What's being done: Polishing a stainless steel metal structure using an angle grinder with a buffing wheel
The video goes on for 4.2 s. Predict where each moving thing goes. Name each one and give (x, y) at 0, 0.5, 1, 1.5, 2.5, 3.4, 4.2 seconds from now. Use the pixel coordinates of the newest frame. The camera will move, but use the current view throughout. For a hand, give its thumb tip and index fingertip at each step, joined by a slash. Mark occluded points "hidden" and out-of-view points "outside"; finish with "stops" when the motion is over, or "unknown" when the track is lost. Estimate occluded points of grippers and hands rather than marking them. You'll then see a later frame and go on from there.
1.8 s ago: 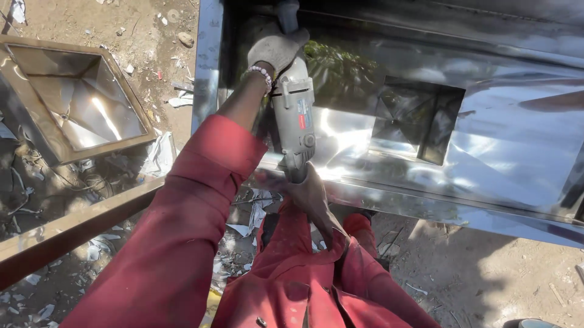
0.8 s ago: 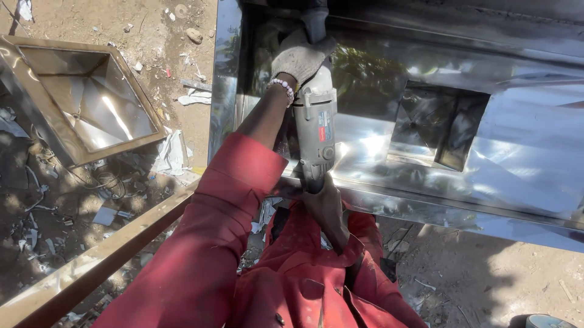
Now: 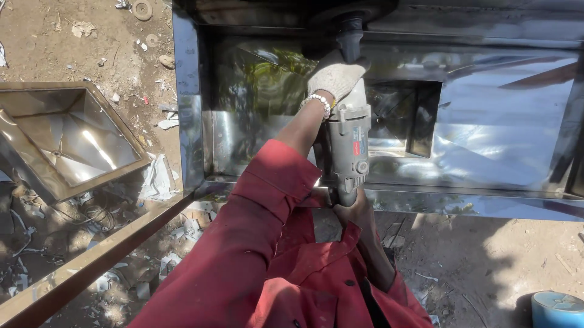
gray angle grinder with buffing wheel: (349, 114) (269, 102) (392, 113) (564, 127) (575, 141) (495, 124) (510, 121)
left hand: (364, 59)/(349, 65) (269, 47)/(256, 51) (410, 59)/(386, 72) outside/(581, 76) outside (536, 57)/(515, 66) (568, 53)/(531, 68)
right hand: (332, 204)/(344, 194) (299, 198)/(303, 181) (386, 202)/(395, 191) (504, 206)/(513, 209) (521, 218)/(534, 226) (478, 208)/(490, 206) (465, 204)/(484, 207)

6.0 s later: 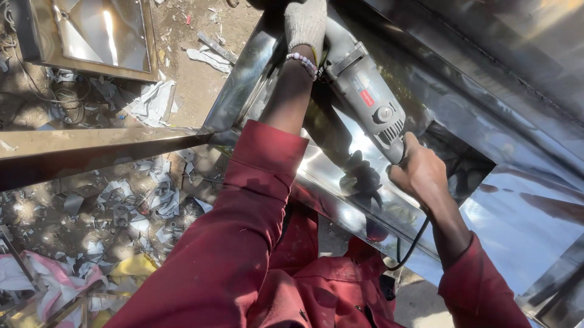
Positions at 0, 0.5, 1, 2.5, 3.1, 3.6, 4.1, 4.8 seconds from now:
gray angle grinder with buffing wheel: (349, 62) (342, 61) (343, 61) (339, 105) (302, 160) (312, 151) (331, 97) (332, 80)
right hand: (392, 173)/(402, 156) (365, 163)/(377, 153) (377, 164)/(390, 150) (408, 194)/(415, 174) (391, 219)/(388, 200) (387, 215)/(387, 189) (398, 183)/(403, 168) (400, 173)/(405, 156)

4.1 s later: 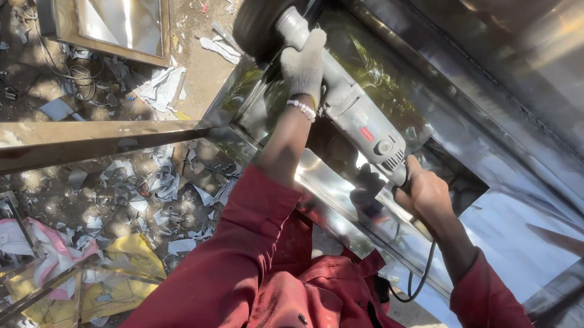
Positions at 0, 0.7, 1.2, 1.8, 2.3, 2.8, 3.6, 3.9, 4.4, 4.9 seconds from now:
gray angle grinder with buffing wheel: (344, 100) (347, 83) (320, 106) (362, 83) (387, 145) (482, 233) (561, 303) (556, 291) (497, 240) (430, 245)
left hand: (322, 38)/(308, 51) (325, 21)/(315, 33) (304, 40)/(295, 49) outside/(364, 17) (436, 89)/(406, 81) (563, 204)/(522, 192) outside outside outside/(549, 211) (475, 205)/(445, 192)
right hand: (402, 194)/(409, 179) (405, 183)/(412, 167) (373, 195)/(374, 173) (380, 186)/(391, 174) (360, 241)/(375, 230) (410, 286)/(421, 291) outside outside (425, 288)/(429, 286) outside/(416, 310)

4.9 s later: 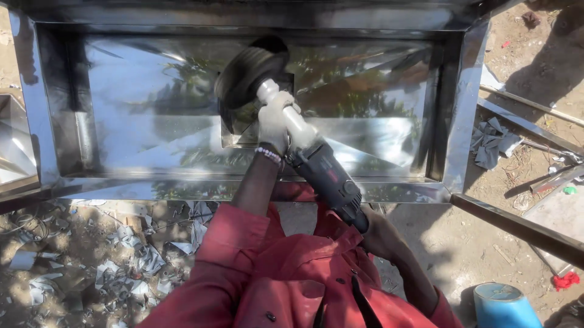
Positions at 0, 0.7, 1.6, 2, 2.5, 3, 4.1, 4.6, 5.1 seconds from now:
gray angle grinder with buffing wheel: (308, 152) (385, 242) (524, 260) (511, 165) (482, 91) (484, 126) (481, 161) (491, 81) (478, 161)
left hand: (299, 97)/(290, 104) (337, 219)/(335, 222) (514, 252)/(492, 238) (508, 143)/(476, 140) (490, 60)/(450, 76) (475, 67)/(438, 83) (467, 141)/(449, 151) (494, 49)/(457, 67) (460, 146)/(442, 154)
right hand: (344, 231)/(353, 210) (467, 266)/(462, 253) (579, 277)/(562, 245) (564, 189)/(548, 173) (540, 119)/(534, 111) (572, 127)/(556, 118) (542, 153)/(533, 145) (538, 111)/(535, 103) (536, 157)/(530, 148)

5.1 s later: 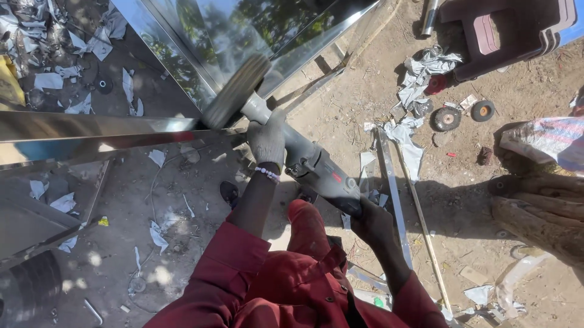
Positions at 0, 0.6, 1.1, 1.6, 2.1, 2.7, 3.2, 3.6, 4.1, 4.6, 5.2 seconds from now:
gray angle grinder with buffing wheel: (306, 161) (321, 160) (309, 168) (348, 150) (394, 110) (326, 169) (371, 114) (368, 86) (333, 114) (315, 127) (337, 115)
left hand: (287, 110)/(279, 115) (305, 103)/(295, 112) (284, 110)/(285, 123) (333, 81)/(327, 96) (385, 38)/(371, 57) (309, 108)/(302, 120) (364, 45)/(346, 58) (348, 26)/(339, 48) (322, 62)/(309, 81) (305, 74)/(296, 94) (318, 61)/(321, 76)
right hand: (353, 216)/(358, 207) (360, 231)/(366, 220) (358, 244)/(360, 220) (384, 230)/(394, 223) (419, 206)/(421, 204) (367, 240)/(375, 224) (412, 206)/(415, 193) (424, 193)/(442, 164) (402, 215)/(411, 193) (377, 216)/(388, 203) (406, 217)/(408, 190)

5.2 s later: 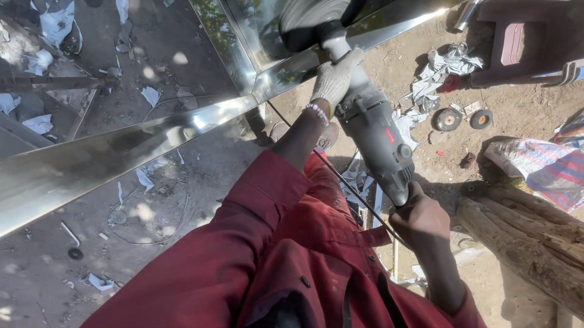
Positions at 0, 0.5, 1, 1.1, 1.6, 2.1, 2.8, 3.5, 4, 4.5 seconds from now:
gray angle grinder with buffing wheel: (363, 108) (404, 89) (328, 124) (342, 117) (365, 110) (328, 103) (359, 75) (401, 85) (340, 123) (373, 109)
left hand: (364, 52)/(358, 64) (407, 34)/(393, 55) (335, 71)/(324, 82) (348, 61)/(332, 74) (377, 58)/(355, 68) (323, 53)/(319, 73) (366, 21)/(351, 40) (408, 28)/(386, 47) (338, 66)/(329, 85) (375, 55)/(355, 76)
right hand: (399, 213)/(405, 189) (423, 205)/(439, 178) (376, 216)/(381, 213) (379, 216)/(386, 202) (399, 215)/(407, 199) (381, 205)/(382, 183) (393, 191)/(392, 175) (425, 204)/(440, 176) (394, 225)/(393, 186) (402, 220)/(411, 192)

